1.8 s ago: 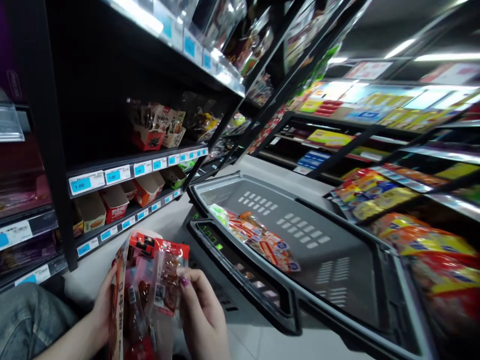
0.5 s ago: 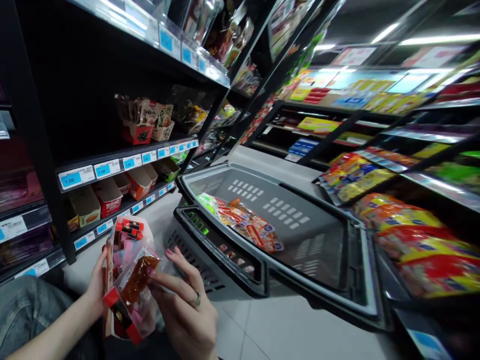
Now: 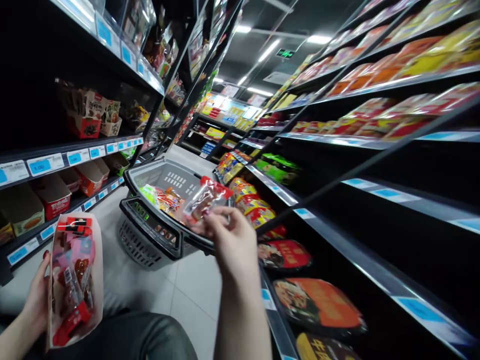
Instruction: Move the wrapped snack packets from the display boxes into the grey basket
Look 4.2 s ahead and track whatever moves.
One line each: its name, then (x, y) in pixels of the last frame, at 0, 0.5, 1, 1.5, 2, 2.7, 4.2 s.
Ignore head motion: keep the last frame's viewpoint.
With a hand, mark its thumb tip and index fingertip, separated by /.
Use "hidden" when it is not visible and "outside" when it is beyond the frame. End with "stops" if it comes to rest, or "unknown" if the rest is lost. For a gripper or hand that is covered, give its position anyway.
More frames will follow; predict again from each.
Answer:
cardboard snack display box: (75, 280) (79, 275) (75, 268) (79, 277) (77, 275) (77, 278) (78, 286)
red and pink snack packet: hidden (80, 263) (79, 263) (99, 249) (79, 281) (124, 243) (173, 222)
left hand: (57, 259)/(67, 250) (57, 254)/(71, 254) (52, 253)/(71, 248) (57, 253)/(77, 252) (58, 253)/(78, 249) (58, 254)/(77, 255) (58, 253)/(77, 257)
right hand: (197, 209)/(198, 212) (177, 206)/(182, 212) (80, 292)/(79, 290) (106, 251)/(110, 260) (102, 277)/(86, 270) (116, 254)/(115, 257) (166, 217)/(164, 224)

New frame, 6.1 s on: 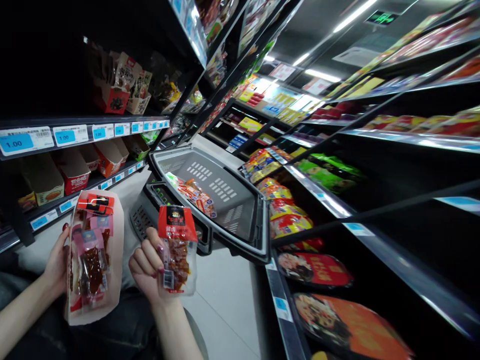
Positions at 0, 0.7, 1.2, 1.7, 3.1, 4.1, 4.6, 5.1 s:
cardboard snack display box: (95, 257) (95, 257) (97, 256) (98, 247) (96, 259) (96, 260) (91, 268) (99, 250)
red and pink snack packet: (177, 250) (225, 207) hidden hidden hidden hidden hidden hidden
red and pink snack packet: (92, 266) (93, 266) (92, 265) (100, 251) (180, 260) (136, 244) hidden hidden
left hand: (77, 233)/(83, 240) (76, 233)/(86, 241) (76, 227)/(93, 232) (79, 230)/(95, 226) (78, 232)/(93, 235) (80, 232)/(93, 240) (81, 230)/(86, 243) (77, 226)/(93, 228)
right hand: (170, 240)/(160, 252) (234, 197)/(236, 202) (158, 219)/(158, 224) (96, 260)/(96, 265) (168, 242)/(164, 261) (150, 234)/(145, 246) unknown

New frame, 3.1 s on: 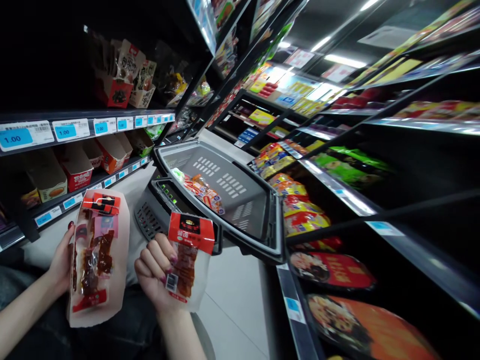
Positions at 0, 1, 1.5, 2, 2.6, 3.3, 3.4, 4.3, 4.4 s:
cardboard snack display box: (99, 257) (98, 257) (94, 266) (101, 248) (98, 252) (99, 255) stops
red and pink snack packet: (186, 260) (140, 243) hidden hidden hidden hidden hidden hidden hidden
red-topped snack packet: hidden hidden hidden hidden (117, 254) (134, 239) (136, 238) (145, 237) (144, 237)
left hand: (81, 229)/(95, 233) (83, 229)/(95, 237) (83, 227)/(88, 241) (79, 223)/(95, 225) (79, 223)/(98, 227) (80, 226)/(97, 232) stops
right hand: (173, 242)/(168, 261) (154, 233)/(149, 244) unknown

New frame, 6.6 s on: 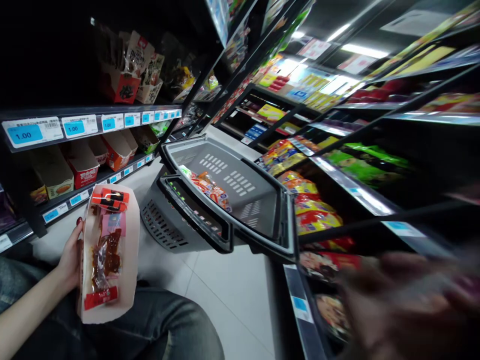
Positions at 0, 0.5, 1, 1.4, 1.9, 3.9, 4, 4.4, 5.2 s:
cardboard snack display box: (109, 253) (108, 252) (109, 249) (111, 253) (108, 251) (108, 249) (109, 248) (109, 241) (106, 244)
red and pink snack packet: (110, 250) (109, 249) (119, 248) (128, 248) (142, 247) (243, 203) hidden hidden hidden
red and pink snack packet: (100, 280) (99, 280) (100, 278) (102, 277) (103, 275) (99, 275) (100, 276) (102, 261) (134, 252)
red and pink snack packet: hidden hidden hidden hidden (104, 229) (102, 227) (104, 227) (103, 227) (104, 241)
left hand: (89, 226)/(105, 232) (87, 224)/(103, 231) (90, 225)/(106, 221) (92, 227)/(107, 223) (89, 222)/(107, 223) (88, 224)/(105, 223) (87, 222)/(104, 220) (85, 222)/(102, 220) (87, 220)/(108, 223)

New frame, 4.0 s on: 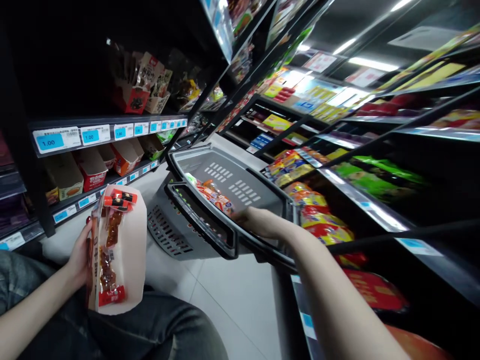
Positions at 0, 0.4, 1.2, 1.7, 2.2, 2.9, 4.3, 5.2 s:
red and pink snack packet: (109, 276) (112, 261) (145, 253) (149, 244) (148, 262) (145, 259) (160, 261) (187, 257)
red and pink snack packet: (113, 229) (112, 229) (113, 243) (113, 246) stops
right hand: (253, 202)/(246, 209) (114, 275)/(112, 271) (142, 242)/(136, 236) (153, 238)/(152, 236) (154, 255)/(152, 278) (153, 255)/(150, 272) (167, 257)/(172, 270) (201, 252)/(204, 262)

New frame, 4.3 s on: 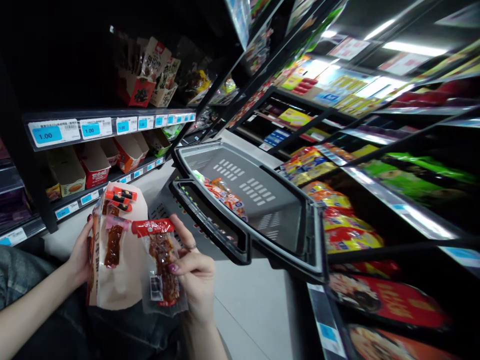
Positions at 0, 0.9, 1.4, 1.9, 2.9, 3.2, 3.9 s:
red and pink snack packet: (161, 264) (192, 261) hidden hidden hidden hidden hidden
red and pink snack packet: (113, 244) (113, 245) (112, 244) (113, 243) (116, 254) (140, 251) (214, 266)
right hand: (169, 259)/(175, 275) (207, 256)/(212, 268) (270, 189)/(262, 192) unknown

